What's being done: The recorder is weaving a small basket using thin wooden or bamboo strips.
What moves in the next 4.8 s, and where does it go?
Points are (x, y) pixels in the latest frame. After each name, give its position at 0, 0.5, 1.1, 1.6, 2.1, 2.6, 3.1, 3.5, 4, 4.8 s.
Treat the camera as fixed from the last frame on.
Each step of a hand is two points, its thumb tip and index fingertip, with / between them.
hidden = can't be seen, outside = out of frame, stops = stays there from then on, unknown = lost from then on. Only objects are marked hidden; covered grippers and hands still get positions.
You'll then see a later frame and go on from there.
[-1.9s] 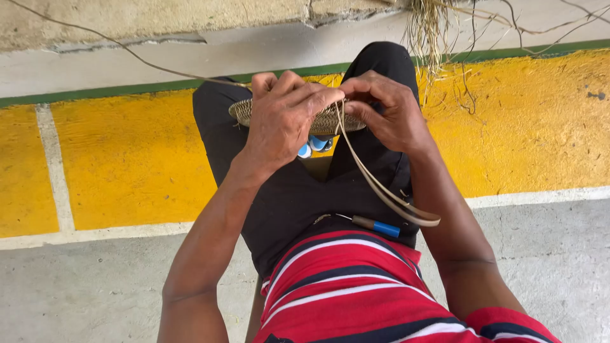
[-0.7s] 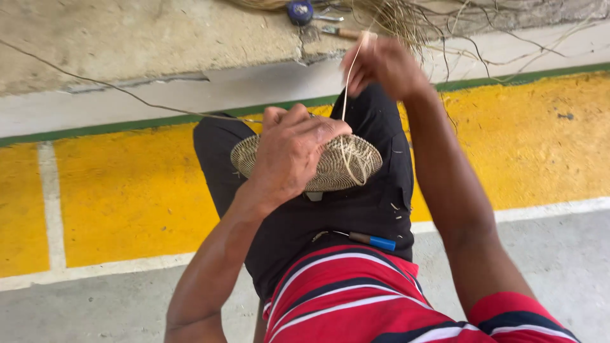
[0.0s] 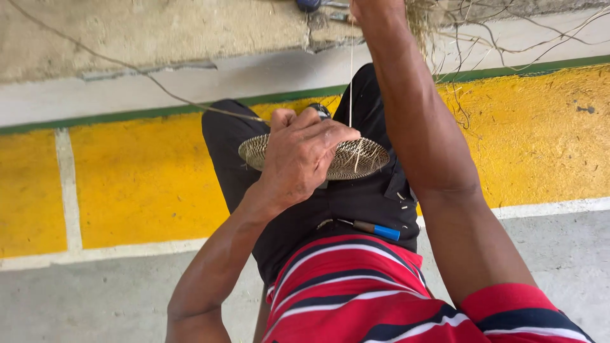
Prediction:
small oval woven basket: (315, 156) (303, 136) (307, 137) (309, 137) (310, 137) (313, 150) stops
thin pale weaving strip: hidden hidden (335, 50) (329, 54) (350, 39) (382, 206) (368, 136) (358, 85) (353, 95) (367, 139)
left hand: (340, 146)/(357, 135) (326, 94)/(332, 93) (343, 95)/(340, 96) (346, 85)/(337, 98) (337, 95)/(336, 104) (330, 127)/(349, 113) (335, 141)/(352, 126) (333, 129)/(350, 118) (341, 132)/(354, 121) (338, 134)/(353, 124)

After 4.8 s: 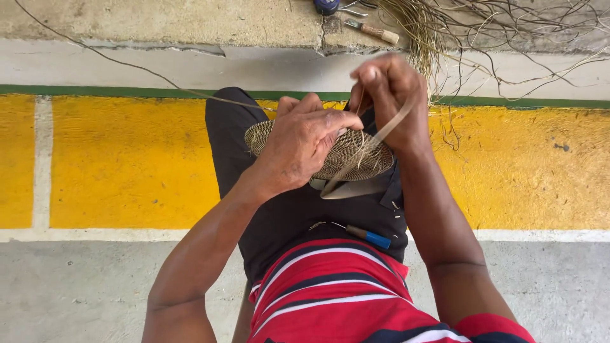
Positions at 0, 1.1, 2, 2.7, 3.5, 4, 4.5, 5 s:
small oval woven basket: (319, 150) (316, 140) (315, 141) (310, 140) (313, 152) stops
thin pale weaving strip: (372, 143) (349, 198) (354, 18) (438, 204) (382, 136) (355, 112) (382, 140) (358, 105)
left hand: (345, 134)/(362, 126) (347, 107)/(346, 102) (338, 104)/(344, 102) (336, 117)/(350, 103) (326, 140)/(346, 124) (332, 130)/(343, 120) (337, 131)/(351, 120) (337, 131)/(352, 120)
right hand: (369, 63)/(363, 74) (365, 118)/(363, 115) (379, 120)/(384, 114) (350, 120)/(354, 113) (362, 80)/(357, 87) (357, 85)/(382, 113) (354, 67)/(345, 76) (364, 81)/(353, 89)

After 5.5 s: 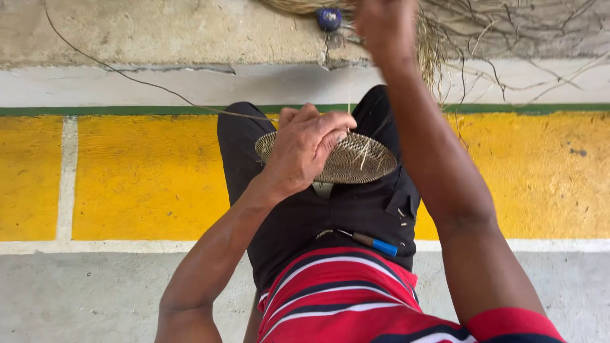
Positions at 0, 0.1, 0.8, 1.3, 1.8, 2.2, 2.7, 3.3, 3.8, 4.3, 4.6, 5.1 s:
thin pale weaving strip: (350, 95) (354, 105) (322, 53) (368, 48) (365, 38) (390, 200) (380, 59) (324, 89) (341, 84) (335, 97) (331, 86) (424, 212)
left hand: (343, 133)/(351, 123) (342, 126)/(342, 114) (343, 110)/(343, 115) (336, 112)/(344, 115) (337, 119)/(350, 109) (336, 127)/(352, 114) (341, 132)/(355, 121) (335, 134)/(349, 124) (333, 132)/(347, 125) (335, 138)/(348, 130) (329, 133)/(340, 111) (312, 174)/(311, 160)
right hand: outside/(347, 16) outside/(373, 13) (364, 127)/(354, 125) (373, 143)/(377, 140) (359, 125)/(366, 120) (356, 135)/(355, 126) (418, 4)/(409, 20) (343, 104)/(334, 109) (366, 36)/(354, 62) (331, 46)/(350, 70) (359, 66)/(357, 89) (363, 173)/(364, 163)

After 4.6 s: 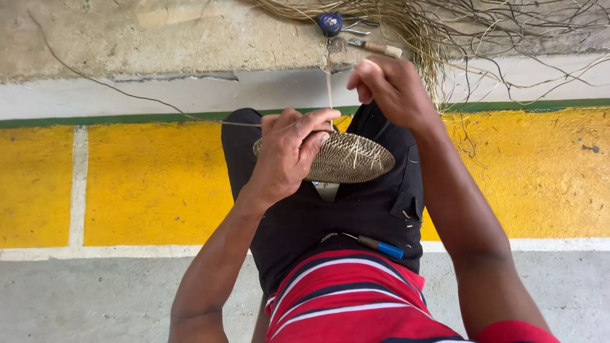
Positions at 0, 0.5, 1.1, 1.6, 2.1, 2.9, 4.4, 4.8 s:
thin pale weaving strip: (329, 86) (427, 208) (433, 174) (417, 174) (421, 198) (407, 201) (413, 138) (425, 152)
left hand: (328, 133)/(338, 111) (313, 174)/(312, 160) (317, 179)/(301, 167) (330, 179)/(328, 169) (307, 186)/(288, 175) (324, 180)/(294, 173) (340, 175)/(312, 178) (335, 168)/(327, 157)
right hand: (357, 65)/(356, 88) (364, 172)/(365, 162) (365, 174)/(368, 165) (346, 177)/(354, 165) (350, 177)/(353, 169) (352, 178)/(349, 168) (354, 169)/(352, 164) (355, 168)/(359, 150)

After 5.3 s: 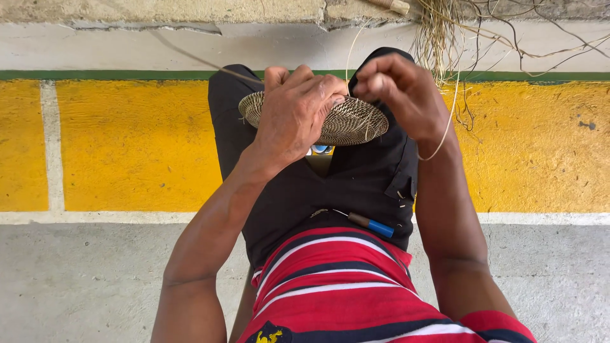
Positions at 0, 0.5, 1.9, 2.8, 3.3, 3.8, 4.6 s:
small oval woven basket: (314, 118) (313, 107) (314, 102) (314, 107) (318, 112) stops
thin pale weaving strip: (448, 129) (406, 97) (408, 78) (384, 22) (388, 190) (373, 138) (351, 58)
left hand: (342, 101)/(344, 95) (341, 89)/(349, 84) (351, 55)/(349, 59) (339, 75)/(355, 66) (336, 87)/(358, 75) (332, 94)/(358, 82) (340, 76)/(342, 77)
right hand: (364, 91)/(363, 72) (370, 39)/(372, 44) (541, 128)/(521, 120) (365, 80)/(373, 81) (371, 94)/(366, 80) unknown

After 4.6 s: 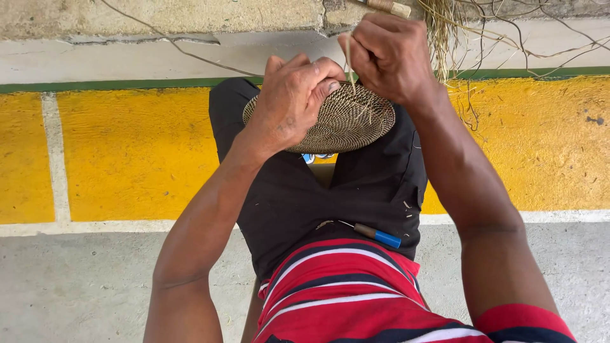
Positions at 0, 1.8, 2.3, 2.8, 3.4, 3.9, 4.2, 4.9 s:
small oval woven basket: (319, 117) (320, 115) (325, 113) (331, 131) (332, 135) (334, 137) (334, 135) (329, 133)
thin pale weaving strip: (350, 65) hidden (399, 162) (432, 123) (442, 157) (402, 169) (403, 169) (398, 160)
blue-handled awl: (376, 234) (376, 234) (383, 243) (377, 192) (375, 175) (377, 177) (378, 174) (367, 171)
left hand: (339, 84)/(341, 84) (319, 82)/(334, 70) (320, 77)/(339, 64) (327, 119)/(345, 100) (334, 138)/(349, 114) (337, 142)/(355, 117) (336, 142)/(354, 118) (324, 136)/(340, 115)

